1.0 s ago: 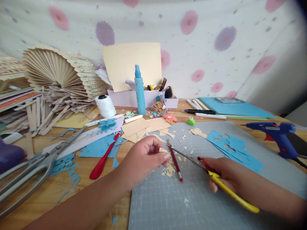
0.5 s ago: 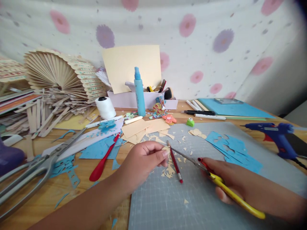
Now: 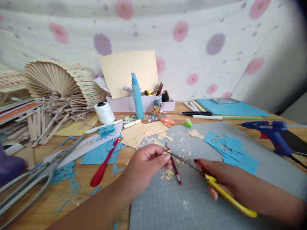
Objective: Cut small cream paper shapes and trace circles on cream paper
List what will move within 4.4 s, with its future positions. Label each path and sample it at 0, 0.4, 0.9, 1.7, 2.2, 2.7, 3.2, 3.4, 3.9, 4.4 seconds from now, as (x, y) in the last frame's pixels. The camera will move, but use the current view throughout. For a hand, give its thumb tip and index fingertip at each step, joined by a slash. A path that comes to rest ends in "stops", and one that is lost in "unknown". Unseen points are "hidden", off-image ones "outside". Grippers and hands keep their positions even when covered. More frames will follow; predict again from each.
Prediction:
small cream paper piece: (166, 153) (166, 152) (167, 154) (165, 156) (164, 158) (165, 162) (166, 163) stops
left hand: (172, 157)/(168, 162) (175, 155)/(169, 161) (174, 157)/(168, 165) (169, 159)/(165, 168) (166, 162)/(163, 168) (167, 165)/(162, 172) (167, 167)/(161, 174) (167, 168)/(161, 174) (168, 168)/(162, 174) (168, 169)/(164, 173)
right hand: (205, 186)/(205, 191) (201, 186)/(206, 190) (201, 182)/(208, 192) (211, 192)/(208, 189) (207, 188)/(207, 190) (207, 185)/(211, 184) (207, 189)/(205, 185) (206, 187)/(210, 189) (208, 191)/(205, 183) (205, 187)/(206, 181)

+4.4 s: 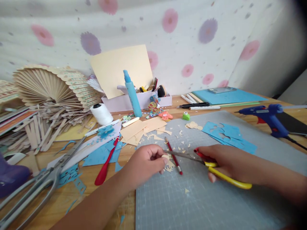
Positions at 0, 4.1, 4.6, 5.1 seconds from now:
scissors with yellow and red handles: (204, 161) hidden hidden (281, 191)
left hand: (167, 162)/(164, 166) outside (142, 131)/(143, 134) (148, 132)/(147, 129)

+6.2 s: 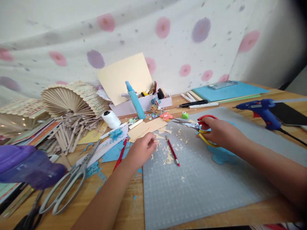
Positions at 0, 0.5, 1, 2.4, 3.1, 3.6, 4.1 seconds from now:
scissors with yellow and red handles: (199, 127) (196, 130) (194, 141) (195, 150) (197, 142) (195, 149) (193, 153)
small cream paper scrap: (156, 141) (155, 141) (156, 138) (165, 149) (163, 147) (160, 143) (163, 144)
left hand: (157, 144)/(155, 145) (157, 143)/(154, 144) (159, 141)/(155, 142) (169, 151)/(166, 152) (167, 148)/(163, 152) (162, 141)/(160, 144) (167, 146)/(160, 148)
right hand: (200, 133)/(199, 126) (201, 132)/(199, 126) (195, 148)/(194, 137) (194, 159)/(192, 153) (196, 152)/(197, 151) (189, 159)/(190, 150) (190, 165)/(192, 158)

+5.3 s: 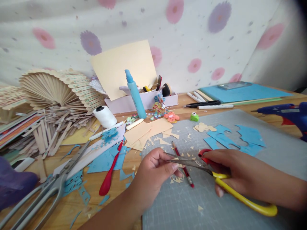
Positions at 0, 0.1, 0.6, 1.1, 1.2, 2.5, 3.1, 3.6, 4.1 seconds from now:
scissors with yellow and red handles: (212, 171) (211, 171) (209, 171) (215, 164) (215, 168) (209, 172) (214, 171) (211, 172) (214, 169)
small cream paper scrap: (177, 162) (176, 161) (175, 164) (171, 159) (171, 158) (172, 161) (171, 159) (171, 160) (172, 162)
right hand: (207, 187)/(207, 177) (207, 188)/(208, 177) (206, 185)/(211, 179) (213, 178)/(212, 171) (214, 181)/(212, 174) (206, 186)/(208, 180) (215, 186)/(214, 183) (210, 182)/(210, 186) (217, 178)/(219, 181)

